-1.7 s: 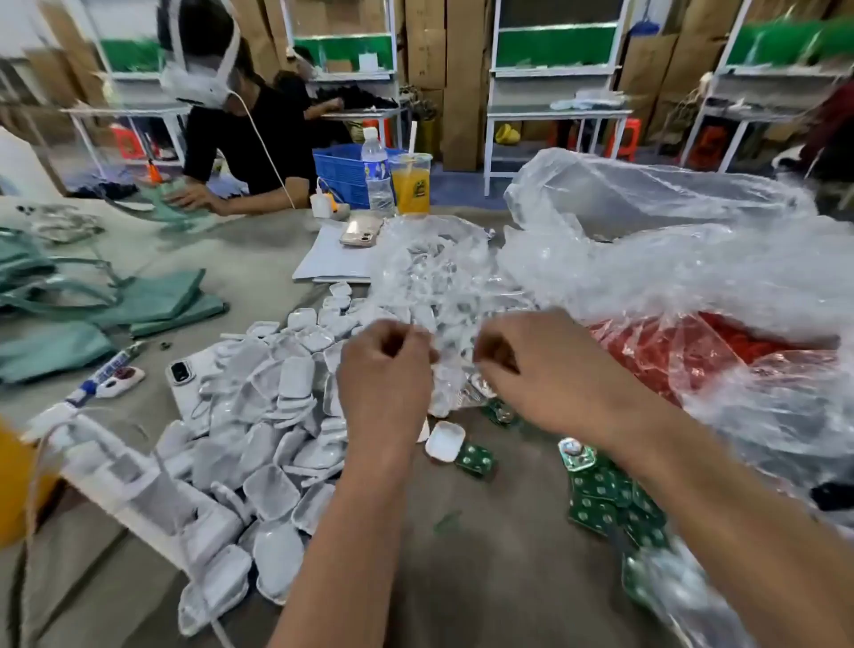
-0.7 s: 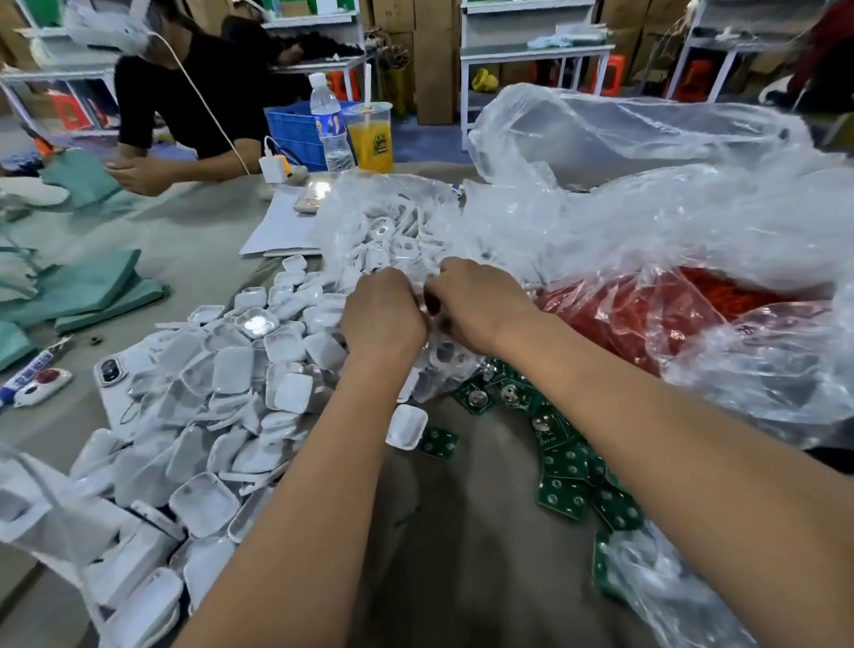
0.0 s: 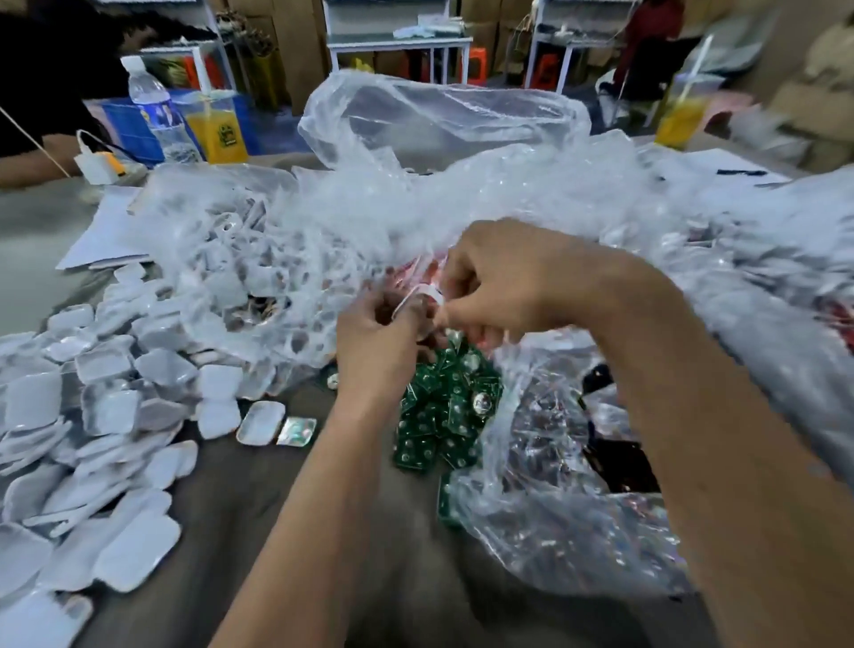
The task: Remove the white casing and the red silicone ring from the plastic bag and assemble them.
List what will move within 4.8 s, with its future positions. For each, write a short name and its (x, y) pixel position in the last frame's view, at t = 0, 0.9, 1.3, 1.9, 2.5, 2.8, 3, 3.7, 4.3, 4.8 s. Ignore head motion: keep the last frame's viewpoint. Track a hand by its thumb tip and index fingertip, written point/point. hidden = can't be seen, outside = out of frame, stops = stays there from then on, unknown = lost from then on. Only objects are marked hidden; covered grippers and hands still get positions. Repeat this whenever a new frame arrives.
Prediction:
white plastic casing with two holes: (419, 298) (528, 335) (494, 333) (376, 344) (357, 354) (361, 344) (368, 362) (362, 373) (363, 354) (374, 346)
red silicone ring: hidden hidden hidden hidden (414, 344) (412, 342) (410, 349) (384, 341) (394, 329) (396, 327)
left hand: (419, 306)/(424, 313) (526, 334)/(535, 321) (491, 327)/(504, 313) (392, 352)/(389, 341) (364, 351)/(366, 333) (371, 338)/(376, 333) (404, 351)/(391, 355) (390, 343)/(379, 342) (358, 342)/(370, 326) (364, 330)/(361, 327)
right hand: (449, 312)/(463, 330) (587, 372)/(595, 360) (543, 281)/(534, 270) (423, 343)/(403, 345) (387, 354)/(402, 324) (394, 352)/(404, 306) (407, 365)/(390, 288) (376, 365)/(370, 320) (383, 353)/(387, 305) (386, 348)/(391, 309)

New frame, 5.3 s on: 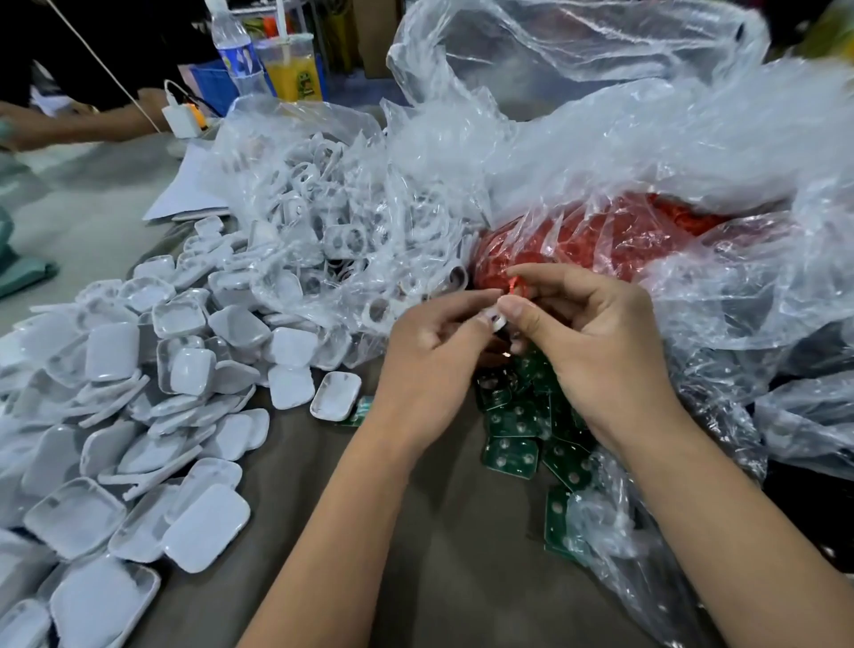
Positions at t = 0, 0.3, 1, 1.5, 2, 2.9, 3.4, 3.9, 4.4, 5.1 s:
white plastic casing with two holes: (494, 321) (485, 309) (498, 291) (487, 306) (488, 306) (487, 304) (492, 316) (513, 324) (516, 324) (504, 301)
red silicone ring: (515, 286) (542, 264) (512, 291) (493, 306) (499, 306) (498, 305) (514, 316) (538, 293) (546, 291) (529, 297)
left hand: (490, 317)/(509, 300) (484, 308)/(494, 306) (490, 313)/(493, 304) (468, 292)/(483, 303) (473, 295)/(488, 308) (491, 311)/(492, 303) (479, 284)/(473, 283) (482, 313)/(526, 295) (487, 311)/(529, 292) (476, 297)/(490, 285)
right hand: (502, 306)/(509, 274) (530, 285)/(536, 248) (495, 308)/(506, 269) (478, 327)/(485, 276) (479, 328)/(489, 277) (479, 328)/(481, 269) (506, 306)/(506, 286) (543, 278)/(551, 276) (561, 275)/(561, 278) (537, 281)/(539, 269)

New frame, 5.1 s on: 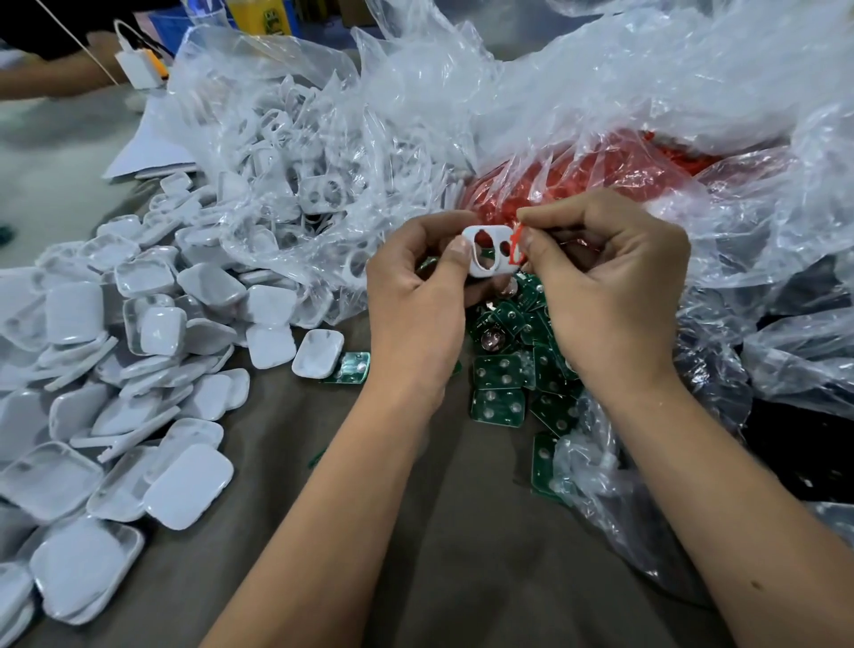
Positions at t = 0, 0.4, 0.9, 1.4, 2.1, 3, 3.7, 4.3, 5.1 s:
white plastic casing with two holes: (490, 250) (498, 263) (488, 260) (490, 283) (507, 253) (514, 274) (497, 270) (488, 272) (492, 279)
red silicone ring: (515, 243) (503, 259) (496, 270) (490, 282) (499, 237) (512, 250) (499, 245) (485, 257) (489, 266)
left hand: (460, 246)/(474, 233) (478, 248)/(494, 233) (490, 266)/(488, 247) (474, 274)/(474, 252) (500, 257)/(492, 237) (490, 256)/(504, 235) (485, 252)/(492, 236) (502, 277)/(484, 243) (501, 285)/(479, 271)
right hand: (523, 227)/(525, 213) (512, 241)/(510, 231) (506, 250)/(499, 242) (486, 254)/(484, 240) (523, 233)/(513, 223) (528, 250)/(475, 231) (514, 253)/(505, 229) (505, 258)/(501, 242) (496, 265)/(499, 250)

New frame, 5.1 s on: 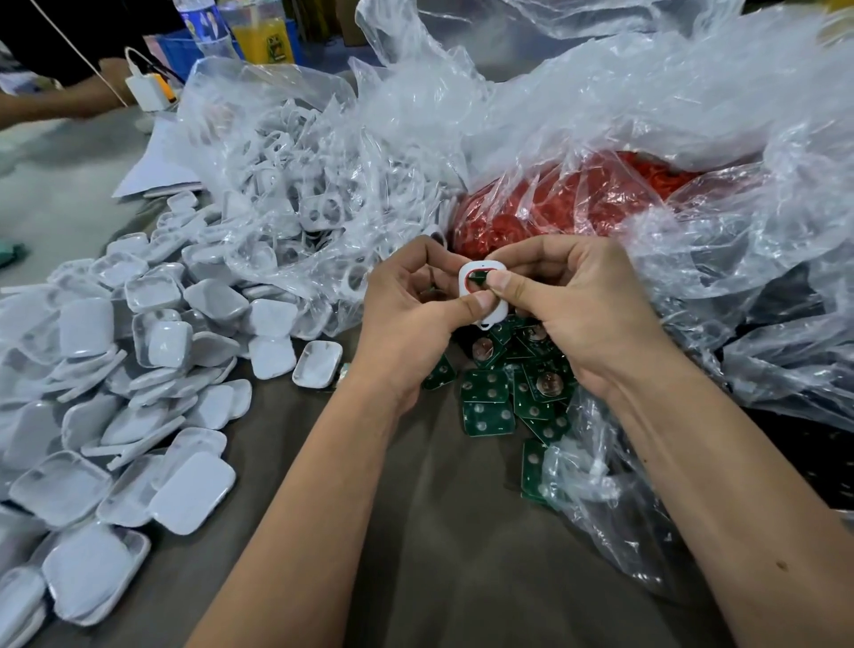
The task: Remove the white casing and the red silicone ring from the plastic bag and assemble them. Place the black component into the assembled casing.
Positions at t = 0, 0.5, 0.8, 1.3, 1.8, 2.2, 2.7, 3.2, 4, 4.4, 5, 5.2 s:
white plastic casing with two holes: (483, 291) (514, 276) (539, 286) (619, 281) (532, 280) (423, 289) (435, 265) (432, 271) (458, 273) (464, 275) (477, 270) (475, 267)
red silicone ring: (480, 279) (507, 262) (514, 263) (526, 265) (538, 268) (427, 280) (433, 273) (439, 265) (469, 269) (478, 271) (488, 265) (488, 261)
black oval component: hidden hidden hidden hidden (728, 259) (599, 259) (477, 259) (488, 254) (473, 271) (479, 271) (490, 264) (489, 261)
left hand: (492, 297)/(470, 284) (534, 308)/(508, 253) (593, 293)/(566, 271) (637, 221)/(638, 247) (516, 259)/(551, 272) (411, 271)/(439, 274) (431, 260)/(450, 241) (458, 290)/(432, 244) (492, 292)/(460, 249) (479, 292)/(473, 251) (491, 285)/(483, 243) (499, 282)/(478, 234)
right hand: (487, 278)/(490, 264) (503, 250)/(517, 251) (607, 274)/(631, 287) (704, 463)/(732, 423) (721, 263)/(761, 302) (455, 311)/(482, 314) (474, 274)/(469, 256) (488, 274)/(484, 229) (483, 265)/(477, 265) (474, 279)/(481, 262) (492, 269)/(496, 236) (492, 266)/(491, 237)

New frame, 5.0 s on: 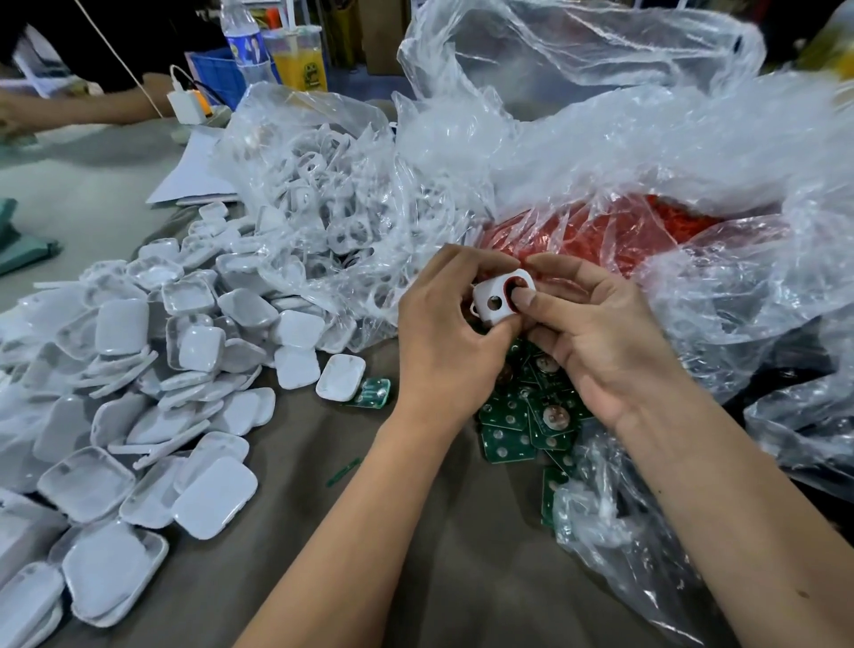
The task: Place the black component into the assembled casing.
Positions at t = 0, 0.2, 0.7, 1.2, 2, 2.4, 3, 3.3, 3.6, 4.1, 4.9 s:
white plastic casing with two holes: (503, 297) (501, 294) (509, 290) (505, 291) (515, 271) (499, 278) (487, 280) (469, 261) (433, 238) (416, 239) (456, 257)
red silicone ring: (515, 293) (515, 289) (523, 289) (518, 289) (512, 276) hidden hidden hidden hidden hidden (458, 269)
black oval component: (516, 293) (516, 289) (525, 291) (520, 289) (513, 276) hidden hidden hidden hidden hidden (458, 269)
left hand: (516, 313)/(512, 272) (524, 310)/(508, 263) (511, 303)/(501, 284) (502, 297)/(489, 286) (493, 269)/(503, 275) (498, 276)/(502, 267) (488, 281)/(494, 266) (467, 262)/(475, 251) (433, 247)/(433, 238) (416, 244)/(410, 237) (444, 262)/(455, 249)
right hand: (520, 297)/(522, 266) (519, 294)/(517, 266) (518, 296)/(529, 266) (516, 294)/(528, 266) (518, 286)/(540, 252) (512, 297)/(515, 257) (508, 269)/(490, 258) (482, 249)/(472, 231) (446, 242)/(436, 220) (474, 228)/(477, 226) (539, 261)/(534, 257)

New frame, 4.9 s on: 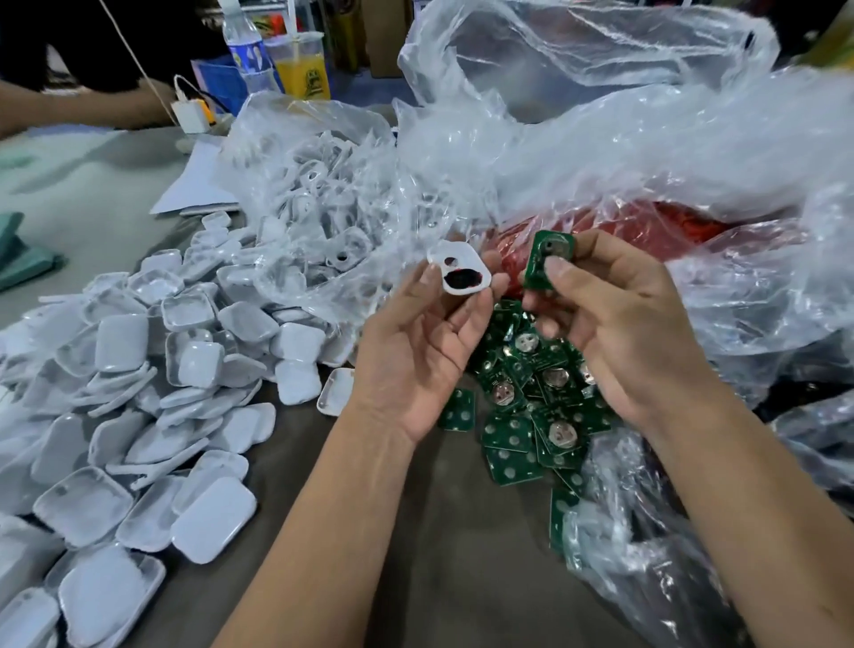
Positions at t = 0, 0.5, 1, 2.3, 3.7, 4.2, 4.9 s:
white plastic casing with two holes: (459, 267) (464, 269) (455, 264) (520, 241) (448, 283) (478, 293) (495, 306)
red silicone ring: (462, 279) (475, 277) (467, 270) (526, 251) (445, 294) (473, 303) (491, 313)
black oval component: (462, 279) (475, 277) (467, 270) (526, 251) (445, 294) (473, 303) (491, 313)
green circuit board: (548, 262) (543, 308) (515, 340) hidden hidden hidden hidden
small white button: hidden hidden hidden hidden (512, 267) (514, 270) (497, 292)
left hand: (447, 274)/(459, 258) (463, 290)/(467, 242) (460, 287)/(448, 239) (524, 247)/(521, 216) (423, 280)/(463, 270) (460, 284)/(485, 283) (480, 293)/(506, 293)
right hand: (546, 271)/(540, 267) (549, 286)/(534, 288) (472, 344)/(479, 352) (737, 170)/(716, 171) (511, 276)/(503, 244) (511, 270)/(520, 261) (498, 280)/(501, 275)

